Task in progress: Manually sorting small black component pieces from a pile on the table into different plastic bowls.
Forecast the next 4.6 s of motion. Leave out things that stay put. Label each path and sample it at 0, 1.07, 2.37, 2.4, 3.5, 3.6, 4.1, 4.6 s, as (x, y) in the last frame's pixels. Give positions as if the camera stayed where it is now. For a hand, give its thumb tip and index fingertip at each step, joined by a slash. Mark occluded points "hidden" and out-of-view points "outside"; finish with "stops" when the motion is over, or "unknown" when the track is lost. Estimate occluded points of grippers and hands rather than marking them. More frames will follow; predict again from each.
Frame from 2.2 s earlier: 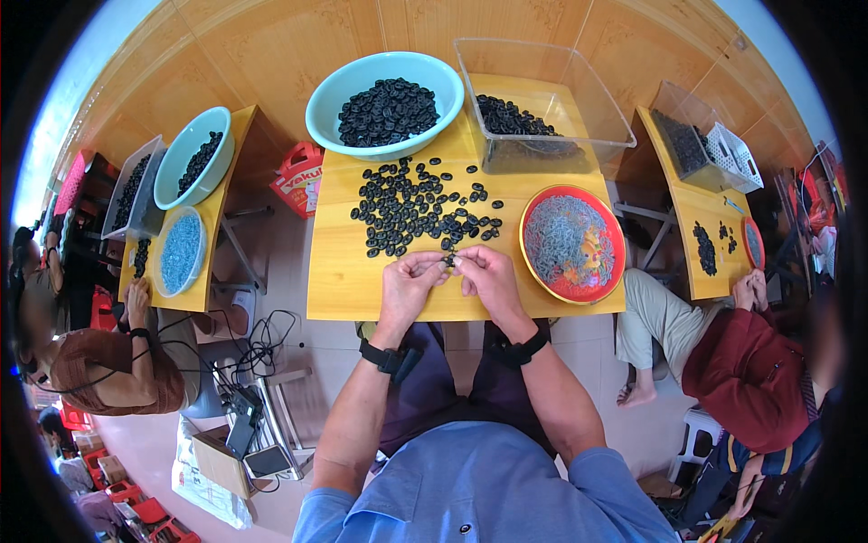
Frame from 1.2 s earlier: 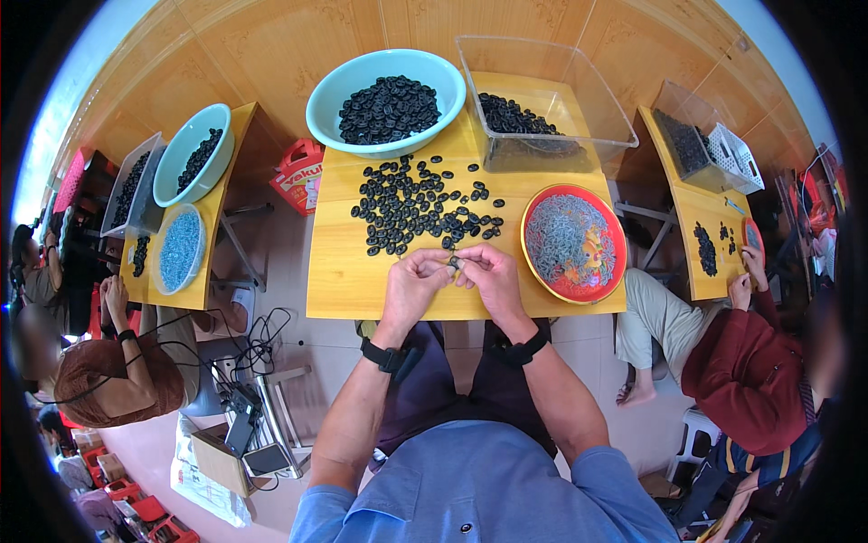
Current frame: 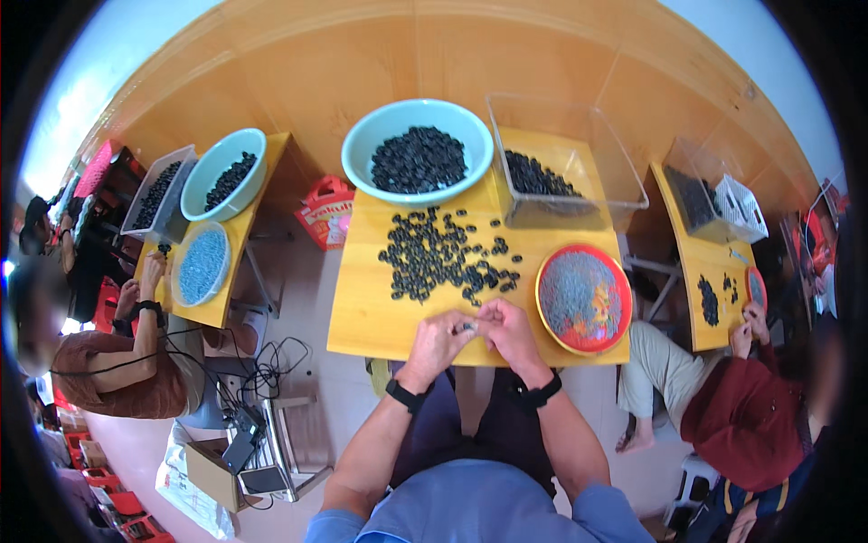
left hand: (475, 332)/(471, 322) (450, 306)/(454, 293) (462, 319)/(463, 313) (462, 319)/(463, 313) (466, 320)/(467, 312) (466, 321)/(466, 313) (467, 324)/(468, 316) (461, 313)/(462, 306)
right hand: (476, 322)/(481, 316) (484, 304)/(485, 298) (579, 325)/(578, 323) (585, 327)/(584, 326) (482, 320)/(482, 315) (480, 320)/(482, 314) (480, 321)/(483, 316) (510, 325)/(512, 318)

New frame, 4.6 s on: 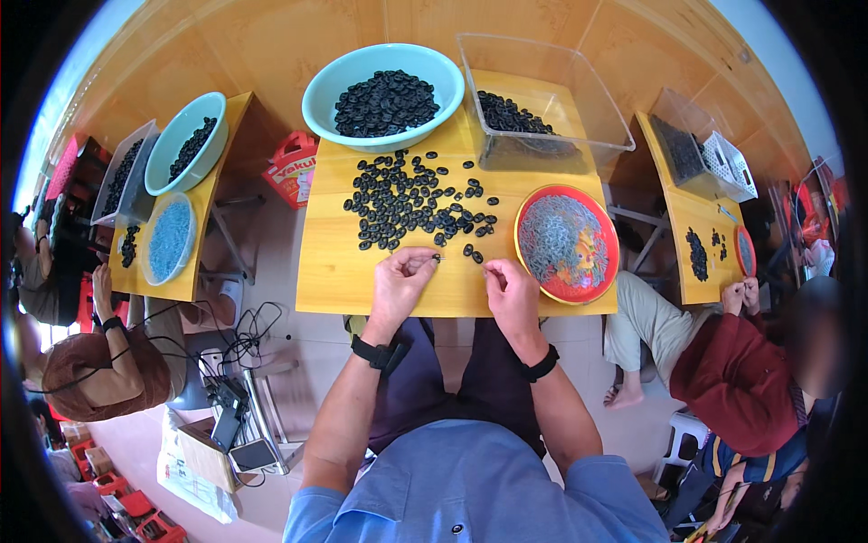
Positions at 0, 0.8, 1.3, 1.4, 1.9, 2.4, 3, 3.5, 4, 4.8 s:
black oval plastic shell: (477, 257) (467, 257) (452, 255) (453, 255) (447, 258) (446, 257) (448, 264) (447, 273) (446, 272) hidden
left hand: (433, 261)/(434, 254) (436, 261)/(435, 254) (437, 261)/(435, 253) (438, 261)/(435, 253) (437, 261)/(436, 254) (440, 261)/(437, 255) (447, 274)/(443, 260) (451, 281)/(444, 267) (452, 278)/(442, 269) (423, 250)/(422, 241)
right hand: (487, 272)/(488, 265) (469, 264)/(470, 253) (459, 256)/(457, 249) (459, 256)/(457, 249) (454, 257)/(452, 253) (453, 257)/(452, 253) (454, 259)/(454, 254) (451, 266)/(456, 257) (449, 269)/(453, 263) (453, 228)/(445, 225)

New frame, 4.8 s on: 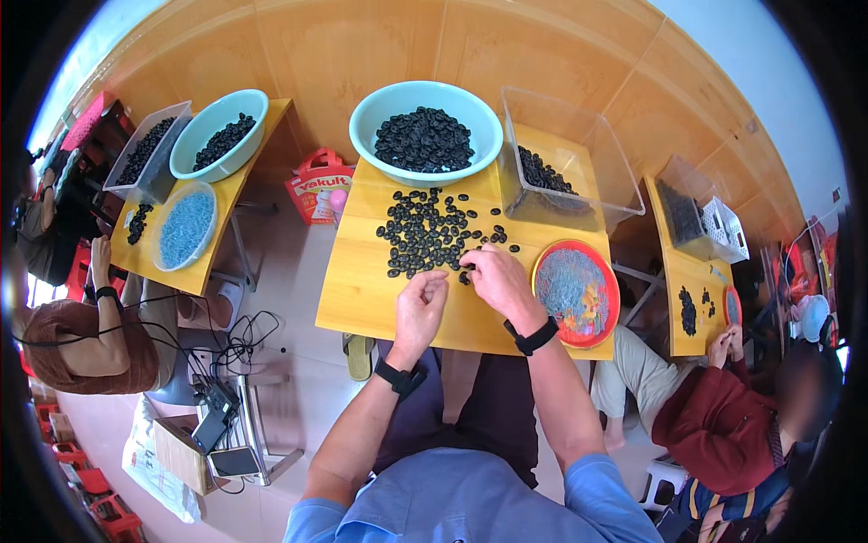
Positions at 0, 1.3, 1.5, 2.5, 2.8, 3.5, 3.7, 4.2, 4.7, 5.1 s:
left hand: (443, 284)/(444, 276) (455, 296)/(452, 290) (454, 294)/(448, 291) (450, 294)/(447, 290) (450, 295)/(448, 290) (449, 296)/(448, 290) (449, 296)/(448, 287) (453, 301)/(453, 293) stops
right hand: (474, 268)/(467, 264) (500, 309)/(503, 302) (555, 307)/(558, 304) (572, 323)/(571, 322) (580, 321)/(579, 321) (561, 315)/(562, 311) (505, 302)/(505, 297) (468, 301)/(469, 292) stops

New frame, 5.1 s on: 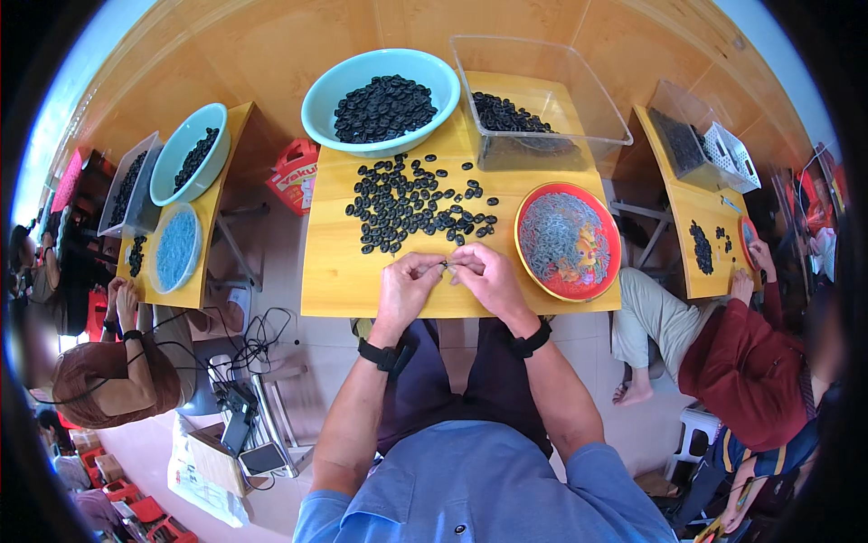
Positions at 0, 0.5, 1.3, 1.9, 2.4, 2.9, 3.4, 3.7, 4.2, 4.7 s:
black oval plastic shell: (462, 262) (462, 262) (455, 256) (446, 259) (444, 259) (447, 260) (447, 273) (449, 275) (444, 276) (451, 272)
left hand: (438, 267)/(438, 261) (432, 261)/(433, 252) (436, 260)/(437, 253) (438, 261)/(438, 254) (438, 259)/(438, 254) (441, 261)/(441, 258) (451, 284)/(450, 264) stops
right hand: (456, 266)/(455, 259) (473, 257)/(476, 253) (459, 256)/(456, 248) (454, 260)/(447, 251) (451, 258)/(448, 251) (453, 257)/(448, 252) (454, 266)/(453, 256) (451, 270)/(452, 260) (449, 274)/(453, 265) (458, 267)/(459, 260)

